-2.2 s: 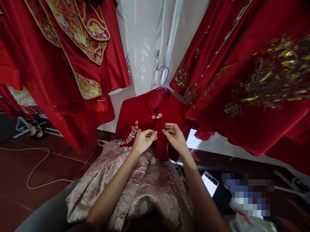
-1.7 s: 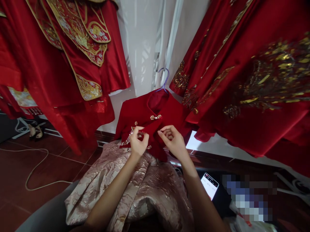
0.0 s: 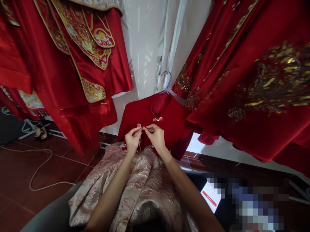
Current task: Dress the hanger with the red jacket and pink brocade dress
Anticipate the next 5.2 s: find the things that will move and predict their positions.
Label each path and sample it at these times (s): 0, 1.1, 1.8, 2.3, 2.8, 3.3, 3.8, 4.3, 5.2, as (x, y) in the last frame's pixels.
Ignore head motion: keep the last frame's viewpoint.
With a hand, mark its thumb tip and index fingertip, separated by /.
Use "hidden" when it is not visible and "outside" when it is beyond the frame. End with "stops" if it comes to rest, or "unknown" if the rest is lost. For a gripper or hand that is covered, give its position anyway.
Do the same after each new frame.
left hand: (142, 130)/(141, 127) (148, 150)/(145, 137) (139, 144)/(130, 132) (138, 145)/(134, 136) (138, 146)/(135, 144) (139, 147)/(136, 145) (139, 148)/(139, 145) stops
right hand: (145, 128)/(146, 129) (156, 142)/(155, 142) (152, 146)/(152, 143) (150, 151)/(152, 147) (148, 151)/(150, 148) (142, 146)/(143, 145) (142, 145)/(142, 144) (143, 145)/(142, 144) (145, 145)/(145, 143)

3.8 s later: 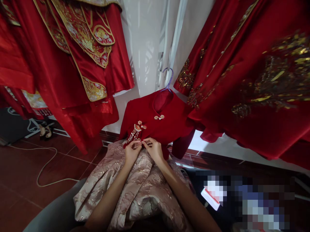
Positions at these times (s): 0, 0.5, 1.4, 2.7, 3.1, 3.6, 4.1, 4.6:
red jacket with flower clasps: (153, 124) (153, 124) (153, 124) (156, 123) (159, 125) stops
left hand: (141, 146)/(141, 143) (142, 146)/(141, 145) (142, 146)/(142, 143) (146, 126)/(146, 123) (156, 123)/(158, 119) (163, 119)/(162, 117) stops
right hand: (144, 143)/(144, 142) (145, 143)/(144, 142) (147, 143)/(147, 141) (153, 141)/(154, 143) (157, 144)/(156, 147) (162, 146)/(161, 149) (160, 147)/(159, 146) (167, 113)/(169, 109)

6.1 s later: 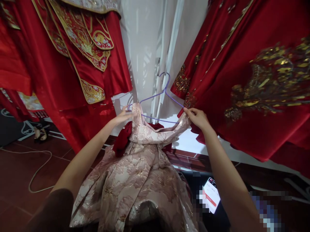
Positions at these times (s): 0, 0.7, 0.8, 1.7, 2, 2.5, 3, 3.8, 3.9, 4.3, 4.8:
left hand: (135, 117)/(135, 113) (129, 103)/(130, 106) (126, 105)/(127, 107) (165, 131)/(162, 131) (160, 134)/(157, 134) (160, 136)/(158, 138) (159, 128)/(159, 130) (121, 108)/(123, 110) (124, 105)/(126, 107) (129, 102)/(131, 106) (117, 109)/(119, 113)
right hand: (184, 110)/(186, 115) (195, 112)/(194, 115) (197, 113)/(196, 116) (191, 130)/(190, 132) (199, 128)/(197, 131) (196, 119)/(193, 121) (185, 108)/(184, 110) (187, 106)/(188, 109) stops

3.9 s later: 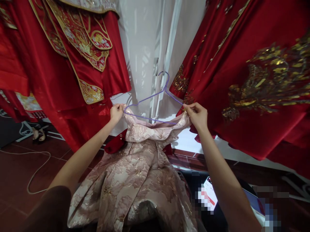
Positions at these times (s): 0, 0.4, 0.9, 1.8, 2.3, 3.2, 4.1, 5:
red jacket with flower clasps: (118, 142) (118, 142) (118, 142) (118, 142) (121, 141) (144, 112) (134, 120) (150, 117)
left hand: (123, 105)/(125, 107) (128, 102)/(130, 106) (116, 109)/(118, 113) (128, 102)/(131, 104) (124, 138)/(124, 131) (149, 90)/(146, 91) (140, 104)/(137, 103) (141, 108)/(140, 103)
right hand: (185, 106)/(186, 109) (185, 107)/(186, 109) (185, 106)/(186, 108) (183, 108)/(184, 110) (183, 108)/(183, 110) (183, 109)/(183, 111) (161, 106)/(166, 111) (197, 114)/(197, 111)

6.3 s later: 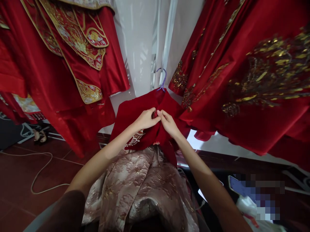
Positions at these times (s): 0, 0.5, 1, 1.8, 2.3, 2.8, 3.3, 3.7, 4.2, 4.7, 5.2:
red jacket with flower clasps: (149, 127) (150, 125) (151, 123) (150, 124) (150, 124) (150, 120) (150, 120) (151, 124) (150, 124) (152, 124) (149, 123)
left hand: (159, 119)/(156, 118) (154, 121)/(152, 118) (155, 125)/(156, 124) (155, 124)/(157, 124) (153, 126)/(155, 128) (157, 131)/(158, 124) (158, 130)/(159, 124) (159, 137)/(160, 136) (152, 134)/(152, 135) (143, 125)/(139, 124) (138, 126)/(136, 126)
right hand: (159, 113)/(160, 119) (159, 122)/(160, 118) (157, 123)/(159, 119) (158, 124)/(161, 120) (157, 126)/(159, 122) (156, 124)/(161, 116) (167, 132)/(170, 126) (162, 137)/(160, 134) (152, 139)/(157, 135) (154, 140)/(159, 136) (146, 132)/(152, 128)

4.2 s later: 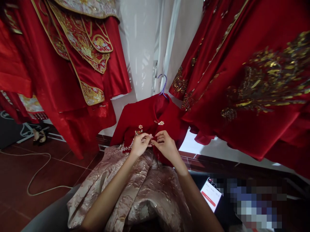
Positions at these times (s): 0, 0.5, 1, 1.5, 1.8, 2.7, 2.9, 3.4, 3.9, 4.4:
left hand: (152, 135)/(152, 137) (143, 128)/(140, 126) (138, 128)/(137, 128) (141, 131)/(140, 128) (140, 130)/(141, 127) (140, 131)/(141, 128) (141, 131)/(140, 128) (142, 132)/(142, 129) (142, 132)/(141, 131) (156, 147)/(154, 145)
right hand: (152, 141)/(157, 137) (155, 142)/(159, 138) (147, 134)/(152, 130) (143, 130)/(146, 129) (143, 130)/(145, 129) (143, 131)/(146, 129) (143, 131)/(146, 129) (144, 130)/(146, 128) (144, 130)/(146, 128) (152, 143)/(150, 142)

